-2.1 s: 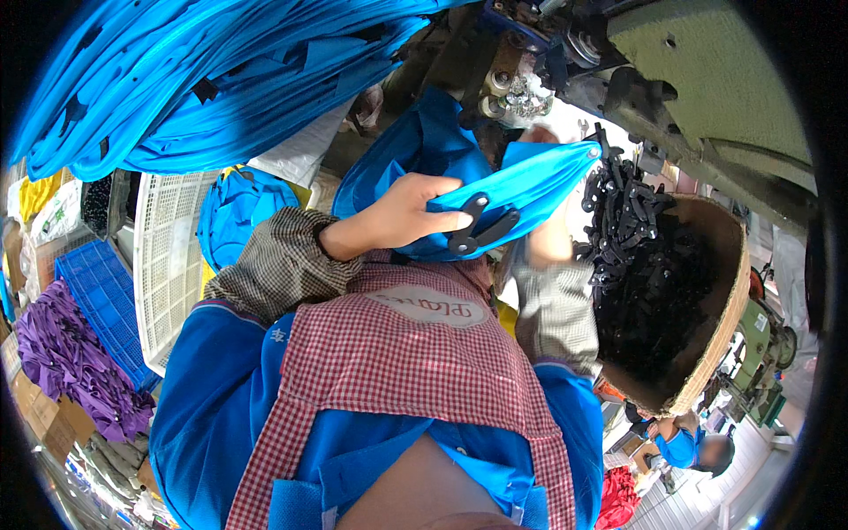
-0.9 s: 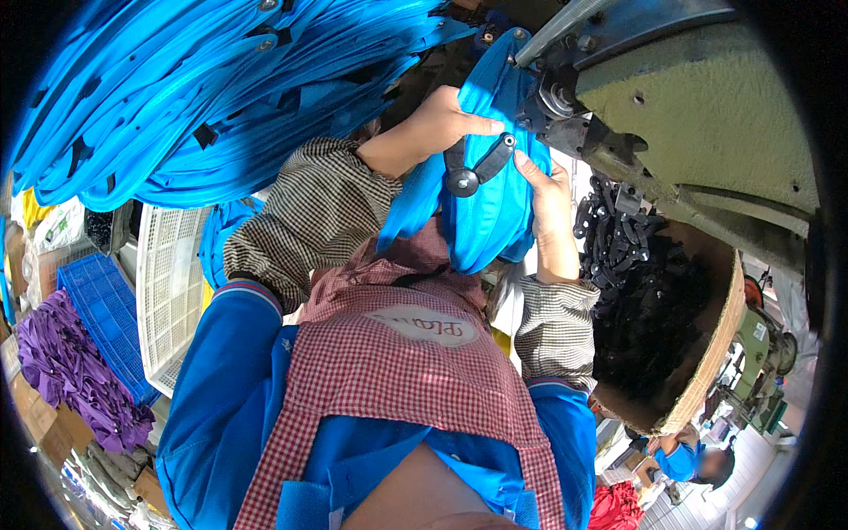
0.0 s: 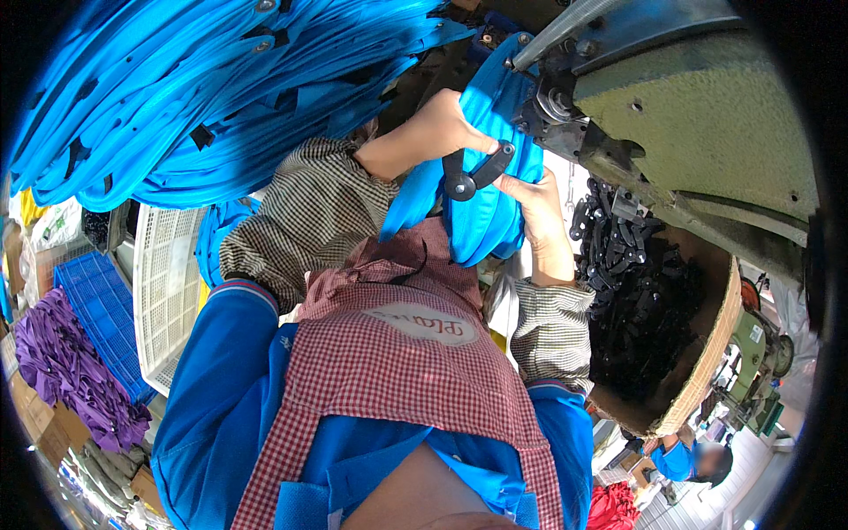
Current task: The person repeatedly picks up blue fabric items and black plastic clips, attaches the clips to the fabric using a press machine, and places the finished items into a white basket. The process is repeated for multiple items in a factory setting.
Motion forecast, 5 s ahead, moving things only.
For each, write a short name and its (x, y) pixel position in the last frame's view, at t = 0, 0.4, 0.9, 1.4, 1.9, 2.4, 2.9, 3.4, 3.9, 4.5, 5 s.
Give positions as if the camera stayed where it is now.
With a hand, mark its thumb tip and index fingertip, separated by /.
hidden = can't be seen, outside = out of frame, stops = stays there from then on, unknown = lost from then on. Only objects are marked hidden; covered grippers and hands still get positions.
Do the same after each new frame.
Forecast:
blue fabric canopy: (485, 166) (487, 165) (472, 186) (468, 177) (476, 164) (442, 183) (414, 220) (394, 271) (437, 248) (460, 233) (459, 185)
black V-shaped plastic clip: (468, 175) (475, 170) (467, 166) (467, 168) (471, 187) (444, 236) (425, 263) hidden hidden hidden hidden
left hand: (493, 147)/(497, 125) (499, 132)/(506, 111) (489, 128)/(493, 126) (476, 162)/(478, 159) (473, 184)/(476, 166) (449, 230)/(450, 207) (422, 252)/(422, 228) (294, 320)/(297, 313) (449, 265)/(433, 239) (498, 216)/(503, 189) (497, 141)/(503, 130)
right hand: (495, 178)/(498, 159) (504, 163)/(504, 146) (510, 161)/(518, 153) (526, 149)/(525, 166) (508, 134)/(517, 124) (517, 128)/(519, 127) (510, 122)/(503, 119) (488, 238)/(469, 233) (466, 271)/(465, 259) (514, 184)/(507, 169) (512, 122)/(515, 105)

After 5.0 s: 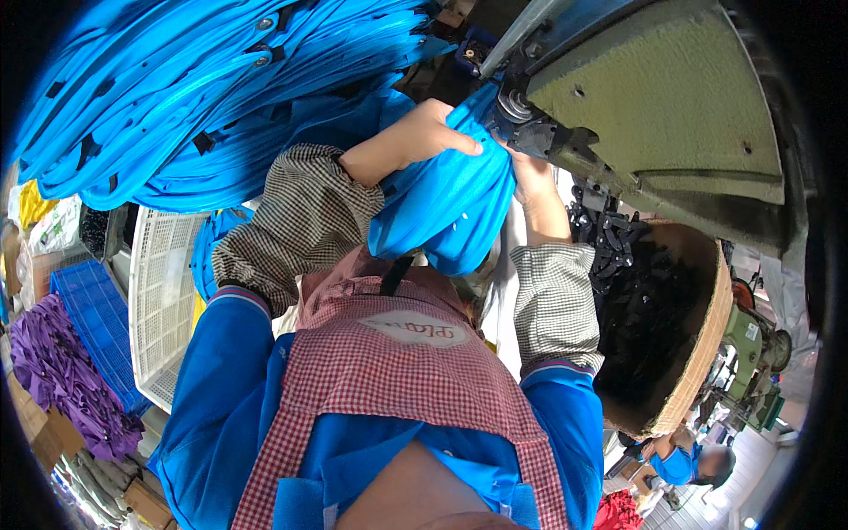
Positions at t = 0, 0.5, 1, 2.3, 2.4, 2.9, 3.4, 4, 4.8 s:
blue fabric canopy: (444, 192) (449, 193) (462, 197) (443, 196) (444, 203) (436, 181) (396, 197) (391, 191) (397, 197)
black V-shaped plastic clip: hidden hidden hidden (493, 182) (496, 184) (447, 238) (399, 209) (395, 201) (403, 205)
left hand: (478, 148)/(484, 138) (463, 169)/(466, 155) (465, 164)/(465, 156) (462, 156)/(470, 153) (462, 159)/(472, 158) (420, 200)/(433, 182) (375, 158)/(394, 153) (370, 150)/(389, 149) (373, 148)/(398, 151)
right hand: (493, 131)/(496, 115) (515, 171)/(501, 165) (592, 227)/(591, 231) (535, 170)/(524, 191) (515, 149)/(514, 155) (490, 149)/(491, 146) (488, 142)/(487, 143) (460, 125)/(469, 122) (440, 201)/(426, 194)

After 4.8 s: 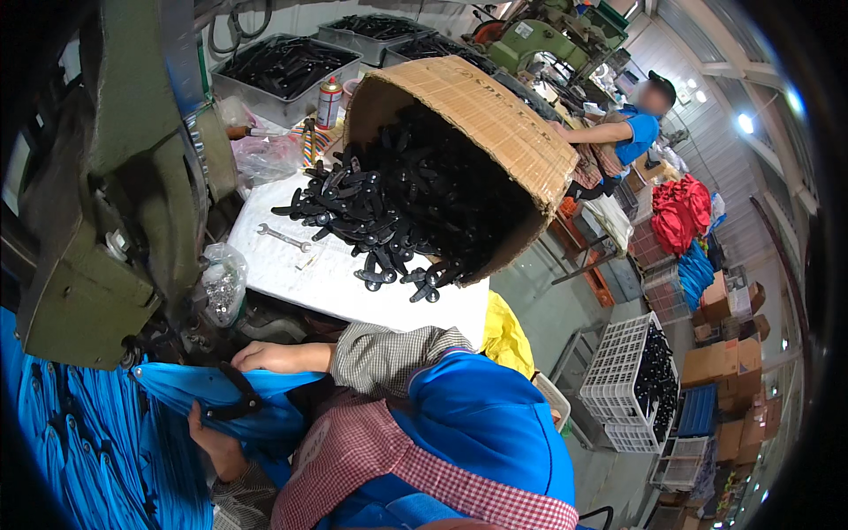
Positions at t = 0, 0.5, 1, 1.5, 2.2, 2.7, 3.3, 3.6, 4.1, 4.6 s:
blue fabric canopy: (232, 400) (221, 390) (224, 375) (234, 382) (230, 381) (227, 378) (227, 388) (224, 395) (230, 399) (219, 393)
black V-shaped plastic clip: (240, 397) (234, 391) (250, 374) (235, 378) (235, 378) (230, 377) (233, 394) (235, 398) (243, 403) (235, 396)
left hand: (193, 401)/(202, 381) (194, 380)/(198, 368) (212, 365)/(205, 348) (201, 362)/(194, 347) (200, 362)/(194, 350) (189, 369)/(202, 355) (184, 381)/(199, 367) (188, 384)/(202, 370) (200, 394)/(200, 376) (193, 378)/(195, 364)
right hand: (240, 372)/(236, 377) (249, 380)/(246, 372) (257, 357)/(252, 355) (242, 362)/(240, 362) (243, 363)/(240, 360) (274, 395)/(239, 370) (285, 405)/(246, 377) (282, 407)/(248, 385) (259, 384)/(257, 378) (246, 374)/(241, 364)

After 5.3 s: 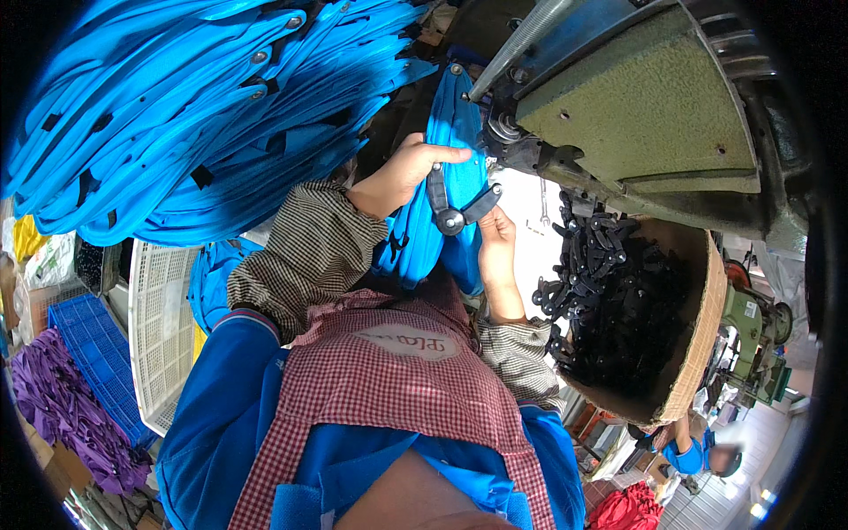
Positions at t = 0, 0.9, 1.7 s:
blue fabric canopy: (441, 185) (418, 207) (419, 218)
black V-shaped plastic clip: (454, 209) (424, 194) (427, 194)
left hand: (466, 155)/(473, 151) (432, 141)/(434, 141) (424, 148)/(430, 150)
right hand: (484, 203)/(469, 195) (456, 204)/(454, 205) (448, 205)/(449, 208)

